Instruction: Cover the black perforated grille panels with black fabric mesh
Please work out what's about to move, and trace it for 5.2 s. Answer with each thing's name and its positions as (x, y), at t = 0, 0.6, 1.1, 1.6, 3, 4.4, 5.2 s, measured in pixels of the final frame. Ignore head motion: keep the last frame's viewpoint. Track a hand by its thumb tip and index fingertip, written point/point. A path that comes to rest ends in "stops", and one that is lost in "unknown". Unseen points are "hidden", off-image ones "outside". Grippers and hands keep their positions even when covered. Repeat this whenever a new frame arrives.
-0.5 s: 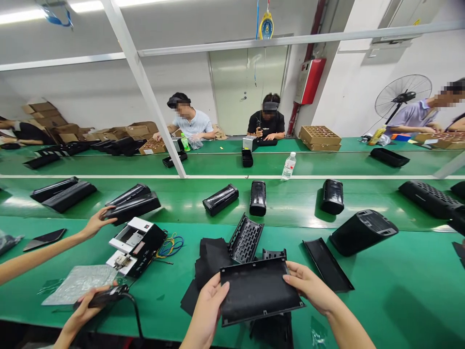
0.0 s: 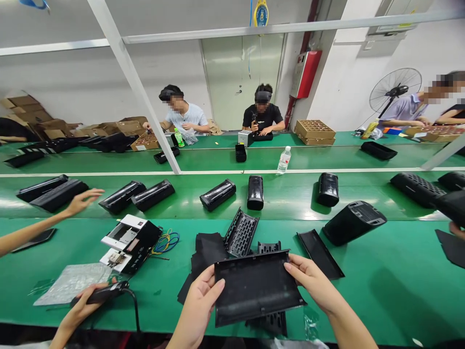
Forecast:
black grille panel with mesh lining: (256, 287) (294, 255) (370, 292) (347, 284) stops
black fabric mesh sheet: hidden hidden hidden (217, 280) (286, 254) (273, 271) (243, 291)
left hand: (225, 280)/(224, 259) (212, 268)/(215, 261) (204, 294)/(199, 288) (215, 288)/(214, 289) (206, 277)/(203, 281) (230, 301)/(231, 300) (220, 293)/(222, 295)
right hand: (285, 264)/(275, 262) (306, 267)/(303, 260) (397, 322)/(401, 315) (363, 309)/(368, 308) (301, 243)/(299, 245) (289, 259)/(284, 254) (234, 333)/(225, 303)

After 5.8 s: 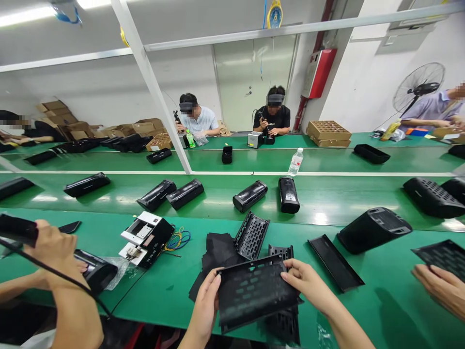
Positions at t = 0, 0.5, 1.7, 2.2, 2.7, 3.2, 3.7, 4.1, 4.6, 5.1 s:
black perforated grille panel: (256, 292) (264, 290) (354, 266) (365, 275) (382, 288) stops
black perforated grille panel: (281, 252) (281, 252) (281, 252) (281, 252) (281, 252) (281, 252) (281, 252) (281, 252) (281, 252) (282, 275)
black fabric mesh sheet: (256, 295) (268, 290) (359, 264) (369, 274) (381, 286) stops
black fabric mesh sheet: hidden hidden hidden hidden (224, 272) (254, 299) (310, 262) (299, 272) (275, 285) (337, 282)
left hand: (221, 276)/(225, 270) (230, 285)/(226, 260) (227, 269)/(225, 264) (217, 280)/(206, 272) (224, 278)/(223, 285) (246, 282)/(235, 291) (230, 281)/(226, 283) (264, 273)/(263, 259) (255, 270)/(250, 259) (268, 293)/(268, 294)
right hand: (281, 273)/(281, 271) (297, 275)/(292, 267) (359, 299)/(361, 299) unknown

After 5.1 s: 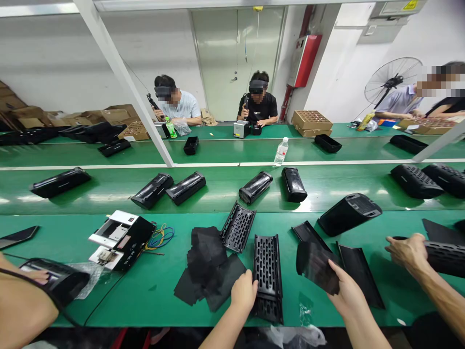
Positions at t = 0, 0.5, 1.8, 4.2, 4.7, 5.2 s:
black perforated grille panel: (267, 267) (259, 266) (259, 300) (340, 240) stops
black fabric mesh sheet: (317, 267) (270, 264) (260, 308) (340, 240) (339, 243) (339, 243)
black fabric mesh sheet: hidden hidden hidden hidden (224, 300) (239, 314)
left hand: (254, 284)/(253, 284) (243, 280)/(245, 264) (216, 284)/(209, 262) unknown
right hand: (327, 261)/(322, 257) (260, 274)/(256, 259) (289, 261)/(279, 250) (352, 249)/(353, 255) (307, 261)/(308, 255) (242, 303)/(227, 302)

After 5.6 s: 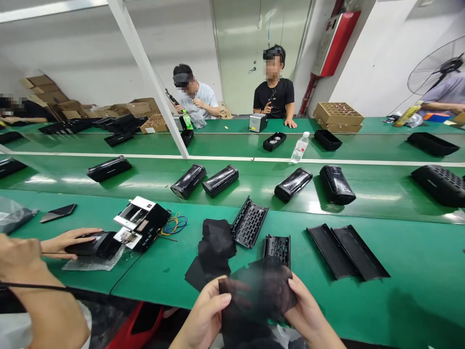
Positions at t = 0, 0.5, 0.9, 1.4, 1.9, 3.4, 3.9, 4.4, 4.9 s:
black perforated grille panel: (277, 252) (278, 269) (274, 267) (269, 274) (260, 271) (266, 284) (265, 280) (227, 270) (258, 280)
black perforated grille panel: (276, 306) (276, 306) (270, 305) (251, 291) (262, 278) stops
black fabric mesh sheet: (256, 296) (314, 241) (309, 244) (311, 263) (289, 270) (268, 288) (267, 285) (313, 268) (260, 284)
left hand: (232, 295)/(237, 285) (264, 286)/(261, 278) (262, 282)/(257, 274) (245, 272)/(248, 264) (257, 287)/(249, 288) (231, 285)/(237, 260) (238, 274)/(238, 254) (218, 262)/(219, 258) (229, 266)/(236, 263)
right hand: (285, 281)/(278, 268) (330, 249)/(334, 251) (320, 250)/(322, 252) (334, 249)/(336, 252) (291, 261)/(290, 261) (292, 263)/(306, 273) (293, 268)/(299, 276) (307, 251)/(311, 260) (278, 261)/(276, 251)

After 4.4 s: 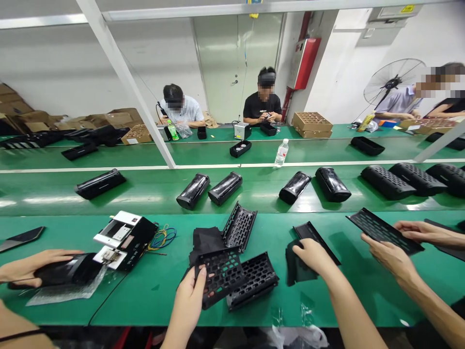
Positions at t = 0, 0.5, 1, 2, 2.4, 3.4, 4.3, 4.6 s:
black perforated grille panel: (220, 275) (250, 280) (254, 281) (257, 276) (316, 239) (343, 245) stops
black fabric mesh sheet: (299, 264) (251, 283) (254, 284) (257, 278) (316, 239) (343, 245) stops
black fabric mesh sheet: hidden hidden hidden hidden hidden (206, 276) (236, 290) (246, 310)
left hand: (211, 269)/(212, 266) (222, 272)/(229, 268) (229, 277)/(225, 263) (229, 268)/(228, 261) (222, 265)/(220, 261) (204, 260)/(201, 251) (201, 288)/(209, 262) (196, 320)/(206, 282)
right hand: (294, 249)/(298, 257) (267, 260)/(265, 252) (278, 260)/(284, 263) (289, 267)/(282, 265) (329, 252)/(326, 256) unknown

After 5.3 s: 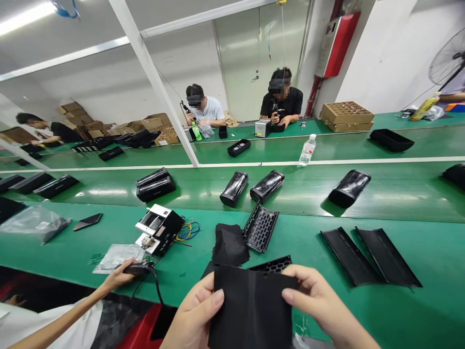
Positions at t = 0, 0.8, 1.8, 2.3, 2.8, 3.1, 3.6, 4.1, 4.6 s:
black perforated grille panel: (272, 266) (272, 266) (272, 266) (272, 266) (272, 266) (272, 266) (272, 275) (273, 278) (280, 272)
black fabric mesh sheet: (252, 308) (236, 301) (314, 257) (285, 278) (278, 277) (291, 271) (274, 277) (274, 280) (280, 279)
left hand: (228, 296)/(235, 274) (229, 285)/(234, 264) (220, 270)/(216, 262) (272, 273)/(268, 267) (260, 266)/(257, 261) (253, 270)/(251, 266) (252, 283)/(250, 277) (256, 275)/(252, 273) (245, 272)/(239, 261)
right hand: (285, 294)/(281, 289) (249, 313)/(255, 295) (327, 252)/(319, 250) (297, 262)/(290, 260) (301, 269)/(295, 260) (321, 267)/(316, 259) (259, 295)/(257, 275) (290, 272)/(295, 269) (311, 264)/(314, 270)

